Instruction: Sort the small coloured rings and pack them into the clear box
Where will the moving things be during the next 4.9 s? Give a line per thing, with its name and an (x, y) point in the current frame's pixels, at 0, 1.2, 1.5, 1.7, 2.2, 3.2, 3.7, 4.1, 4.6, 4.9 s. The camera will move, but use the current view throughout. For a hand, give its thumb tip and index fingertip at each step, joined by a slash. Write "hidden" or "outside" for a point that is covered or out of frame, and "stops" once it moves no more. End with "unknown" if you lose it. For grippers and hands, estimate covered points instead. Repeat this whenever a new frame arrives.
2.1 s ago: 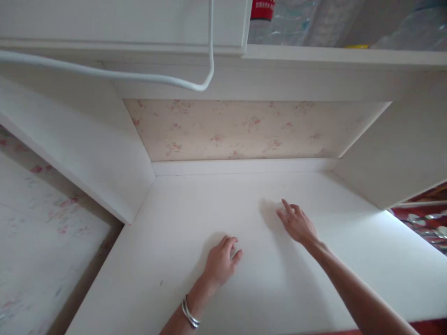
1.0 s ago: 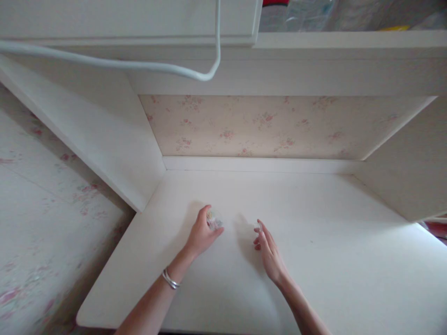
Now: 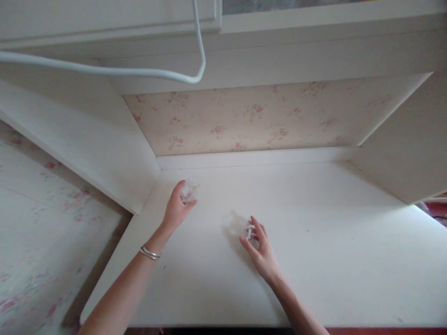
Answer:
small clear plastic box: (188, 193) (226, 240) (231, 243) (227, 237) (233, 234) (298, 216) (323, 209) stops
clear plastic box lid: (251, 233) (230, 243) (232, 242) (230, 236) (235, 233) (299, 217) (324, 210) stops
left hand: (197, 199)/(185, 181) (227, 239)/(223, 226) (224, 232)/(227, 228) (224, 232)/(222, 222) (236, 242)/(231, 227) (235, 247)/(236, 243) (237, 249)/(238, 246) (237, 252)/(239, 249) (239, 254)/(240, 252) (240, 259)/(244, 256)
right hand: (244, 237)/(250, 217) (238, 227)/(233, 222) (239, 229)/(234, 225) (240, 233)/(234, 224) (243, 237)/(237, 228) unknown

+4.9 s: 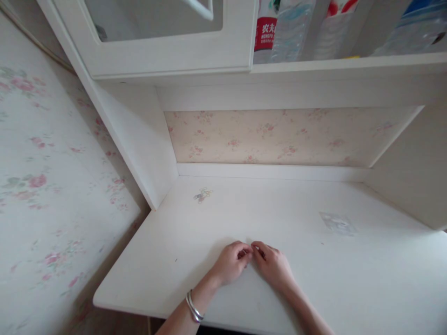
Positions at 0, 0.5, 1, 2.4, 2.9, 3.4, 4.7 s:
bunch of small coloured rings: (203, 195) (203, 195) hidden (247, 211) (247, 209) (247, 210) (251, 211)
left hand: (253, 254)/(256, 254) (246, 244)/(247, 241) (211, 192)/(204, 187) (240, 208)/(244, 206) (239, 217)/(242, 216) (237, 214)/(240, 216) (238, 221)/(241, 221)
right hand: (255, 249)/(250, 249) (252, 220)/(248, 222) (247, 221)/(244, 224) (248, 223)/(244, 225) (243, 216)/(241, 215) (256, 208)/(253, 205) (254, 224)/(249, 226)

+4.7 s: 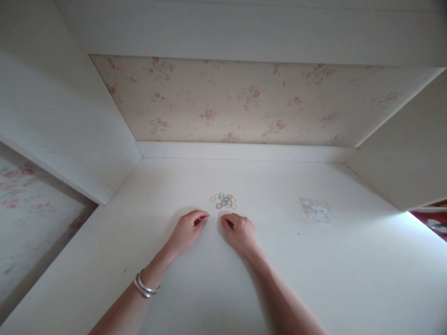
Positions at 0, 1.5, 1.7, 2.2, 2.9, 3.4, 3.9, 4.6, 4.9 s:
small orange ring: (212, 199) (212, 199) (212, 199) (212, 199) (212, 200) (204, 220) (203, 222) (201, 226) (201, 227)
left hand: (206, 218)/(210, 216) (197, 216)/(201, 214) (197, 215)/(201, 214) (200, 218)/(204, 217) (212, 203)/(214, 203) (204, 217)/(206, 221) (203, 228)/(204, 231) (203, 230)/(206, 232) (196, 221)/(199, 222)
right hand: (226, 219)/(221, 221) (208, 229)/(205, 228) (205, 232)/(202, 233) (226, 218)/(221, 219) (225, 217)/(221, 215) (226, 216)/(222, 216) (225, 215)/(222, 214) (224, 215)/(220, 215) (209, 229)/(204, 230)

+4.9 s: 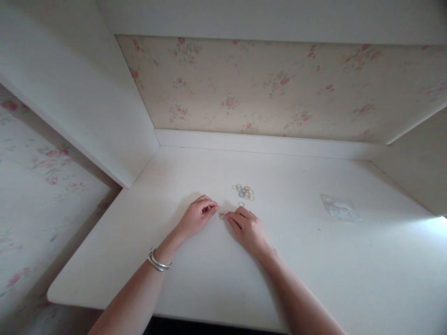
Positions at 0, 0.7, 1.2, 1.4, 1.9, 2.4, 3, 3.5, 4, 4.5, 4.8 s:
small pink ring: (241, 205) (241, 205) (241, 205) (242, 205) (226, 208) hidden hidden hidden hidden hidden (221, 216)
small teal ring: hidden hidden hidden hidden hidden hidden hidden hidden hidden (242, 202) (232, 216)
left hand: (218, 209)/(220, 211) (216, 207)/(218, 209) (237, 208)/(240, 209) (246, 208)/(247, 209) (228, 208)/(230, 211) (223, 217)/(226, 219) (223, 218)/(225, 220) (223, 218)/(226, 220) (222, 218)/(224, 221) (222, 217)/(225, 220) (218, 210)/(222, 214)
right hand: (230, 218)/(225, 218) (231, 216)/(225, 217) (265, 195)/(260, 195) (262, 196)/(257, 195) (260, 195)/(255, 196) (257, 195)/(253, 197) (263, 199)/(259, 197) (246, 203)/(244, 196) (243, 199)/(240, 198) (245, 207)/(241, 204) (238, 220)/(233, 218)

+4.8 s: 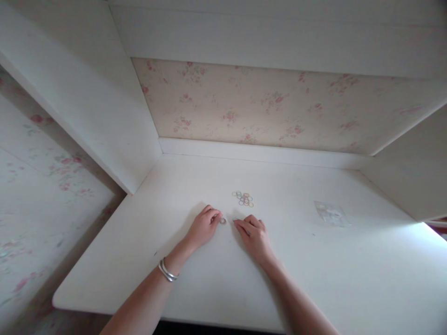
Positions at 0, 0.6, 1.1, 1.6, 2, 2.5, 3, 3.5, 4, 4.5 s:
small blue ring: hidden hidden hidden hidden hidden hidden (242, 202) (242, 202) (235, 219) (232, 221)
left hand: (220, 214)/(223, 219) (220, 213)/(222, 216) (221, 214)/(223, 217) (222, 214)/(224, 217) (221, 212)/(223, 216) (221, 212)/(222, 216) (225, 210)/(226, 213) (242, 207)/(242, 209) (234, 219)/(235, 221) (232, 219)/(232, 221)
right hand: (238, 224)/(234, 222) (235, 226)/(230, 226) (235, 226)/(230, 225) (235, 224)/(231, 225) (235, 226)/(231, 227) (235, 224)/(229, 226) (250, 214)/(245, 213) (257, 210)/(252, 209) stops

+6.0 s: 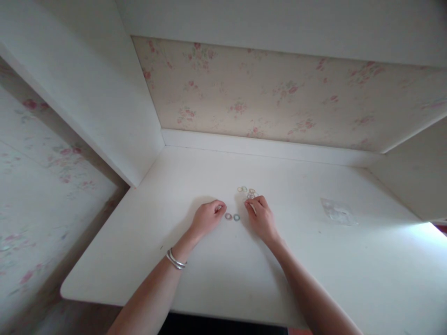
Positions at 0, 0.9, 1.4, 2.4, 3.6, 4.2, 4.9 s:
small yellow ring: hidden (254, 203) (256, 207) (246, 217) (246, 217) hidden hidden
small yellow ring: (240, 189) (240, 189) (240, 189) (240, 189) (242, 191) (249, 217) (247, 218)
left hand: (225, 207)/(226, 209) (225, 207)/(226, 209) (226, 207)/(226, 209) (226, 208)/(226, 210) (245, 196)/(244, 197) (252, 219)/(250, 221) (250, 222)/(246, 225)
right hand: (248, 204)/(244, 204) (257, 210)/(254, 205) (258, 210)/(256, 210) (258, 212)/(255, 212) (262, 209)/(257, 209) stops

